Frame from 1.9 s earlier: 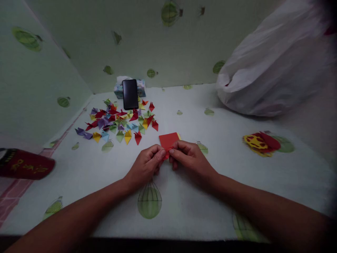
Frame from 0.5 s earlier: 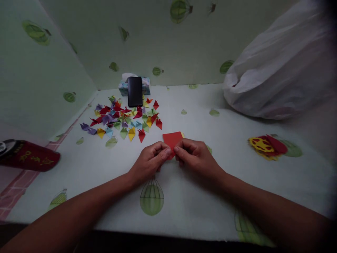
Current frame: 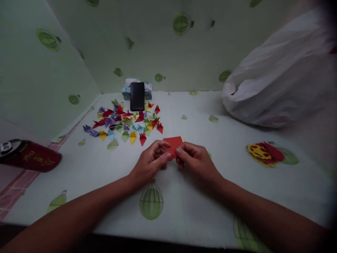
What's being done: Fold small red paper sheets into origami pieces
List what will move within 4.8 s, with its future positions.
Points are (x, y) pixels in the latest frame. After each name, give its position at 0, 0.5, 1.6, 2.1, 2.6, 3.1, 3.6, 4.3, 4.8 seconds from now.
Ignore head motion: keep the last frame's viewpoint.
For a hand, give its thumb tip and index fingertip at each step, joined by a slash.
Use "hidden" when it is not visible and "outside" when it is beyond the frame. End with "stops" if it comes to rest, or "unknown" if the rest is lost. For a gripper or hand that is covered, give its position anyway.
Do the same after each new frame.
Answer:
left hand: (172, 153)/(170, 151) (171, 153)/(167, 150) (170, 156)/(166, 157) stops

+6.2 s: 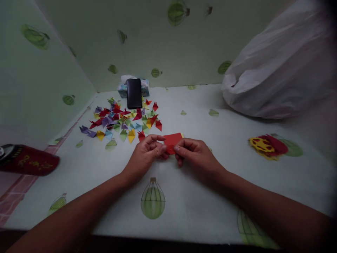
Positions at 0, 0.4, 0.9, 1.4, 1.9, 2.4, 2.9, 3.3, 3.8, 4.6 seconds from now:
folded red origami paper: (170, 147) (169, 148) (171, 147) (171, 146) (171, 148) (170, 151) (171, 158) (173, 152) (172, 156) (171, 160)
left hand: (168, 145)/(164, 140) (171, 152)/(163, 145) (167, 148)/(164, 143) (166, 148)/(164, 142) (167, 147)/(163, 145) (170, 147)/(165, 147) (171, 151)/(167, 158) (174, 155)/(171, 159) (172, 152)/(168, 154) (173, 154)/(169, 158)
right hand: (173, 147)/(179, 156) (170, 151)/(176, 160) (174, 145)/(178, 153) (174, 145)/(178, 152) (173, 146)/(177, 153) (171, 149)/(177, 157) (169, 153)/(176, 161) (174, 146)/(178, 158) (171, 152)/(177, 162) (171, 152)/(175, 158)

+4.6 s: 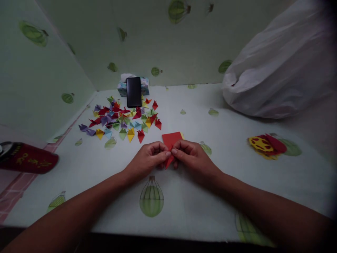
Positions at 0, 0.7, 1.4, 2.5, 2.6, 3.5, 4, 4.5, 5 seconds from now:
folded red origami paper: (170, 159) (168, 161) (171, 155) (171, 150) (170, 148) (169, 148) (169, 148) (168, 152) (167, 151)
left hand: (172, 153)/(168, 157) (171, 150)/(166, 156) (173, 152)/(167, 158) (171, 149)/(165, 154) (169, 145)/(166, 152) (167, 142)/(165, 148) (168, 145)/(165, 150) stops
right hand: (170, 150)/(174, 157) (169, 152)/(174, 158) (171, 146)/(173, 157) (172, 144)/(176, 154) (174, 143)/(177, 151) (172, 144)/(174, 152) (171, 146)/(171, 153) (169, 150)/(170, 155) (168, 149)/(172, 153)

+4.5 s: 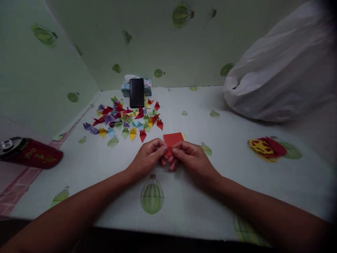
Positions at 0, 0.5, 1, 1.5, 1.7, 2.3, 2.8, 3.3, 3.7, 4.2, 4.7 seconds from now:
folded red origami paper: (169, 151) (168, 150) (168, 148) (169, 146) (169, 147) (157, 134) (152, 130) (158, 133) (166, 149) (169, 148) (173, 154)
left hand: (170, 146)/(167, 152) (169, 144)/(168, 151) (175, 151)/(169, 156) (167, 141)/(165, 150) (170, 144)/(167, 151) (157, 133)/(154, 137) (151, 131)/(148, 132) (151, 136)/(152, 137) (165, 149)/(167, 147) (171, 151)/(167, 154) (173, 152)/(171, 151)
right hand: (170, 149)/(171, 154) (170, 148)/(173, 153) (172, 147)/(175, 153) (173, 146)/(176, 149) (171, 147)/(174, 151) outside unknown

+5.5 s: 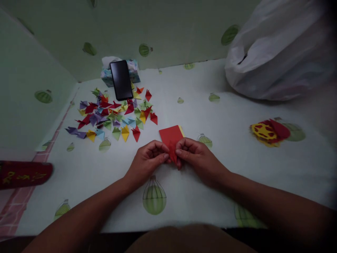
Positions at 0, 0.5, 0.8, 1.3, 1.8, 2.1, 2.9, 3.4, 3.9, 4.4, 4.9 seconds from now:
right hand: (173, 150)/(179, 153) (174, 149)/(178, 153) (173, 153)/(175, 153) (173, 154)/(174, 154) (174, 154)/(175, 155) (172, 157)/(177, 160) (173, 152)/(178, 158) (172, 153)/(178, 160) (175, 150)/(180, 155) (172, 156)/(177, 160) (171, 155)/(178, 162)

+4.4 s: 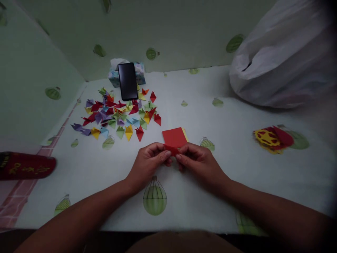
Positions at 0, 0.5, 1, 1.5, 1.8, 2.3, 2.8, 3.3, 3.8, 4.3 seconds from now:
folded red origami paper: (173, 151) (174, 159) (174, 162) (173, 163) (173, 163) (173, 167) (173, 169) (172, 171) (172, 172) (172, 161)
left hand: (172, 151)/(170, 154) (174, 155)/(175, 158) (174, 155)/(175, 160) (174, 155)/(174, 162) (173, 156)/(174, 163) (173, 158)/(173, 166) (175, 157)/(172, 168) (175, 159)/(173, 168) (176, 161)/(173, 170) (173, 157)/(170, 164)
right hand: (175, 156)/(179, 161) (174, 156)/(180, 163) (175, 156)/(179, 158) (175, 159)/(177, 160) (176, 159)/(177, 162) (176, 160)/(179, 163) (175, 161)/(180, 163) (173, 157)/(180, 162) (176, 159)/(184, 168) (176, 156)/(179, 163)

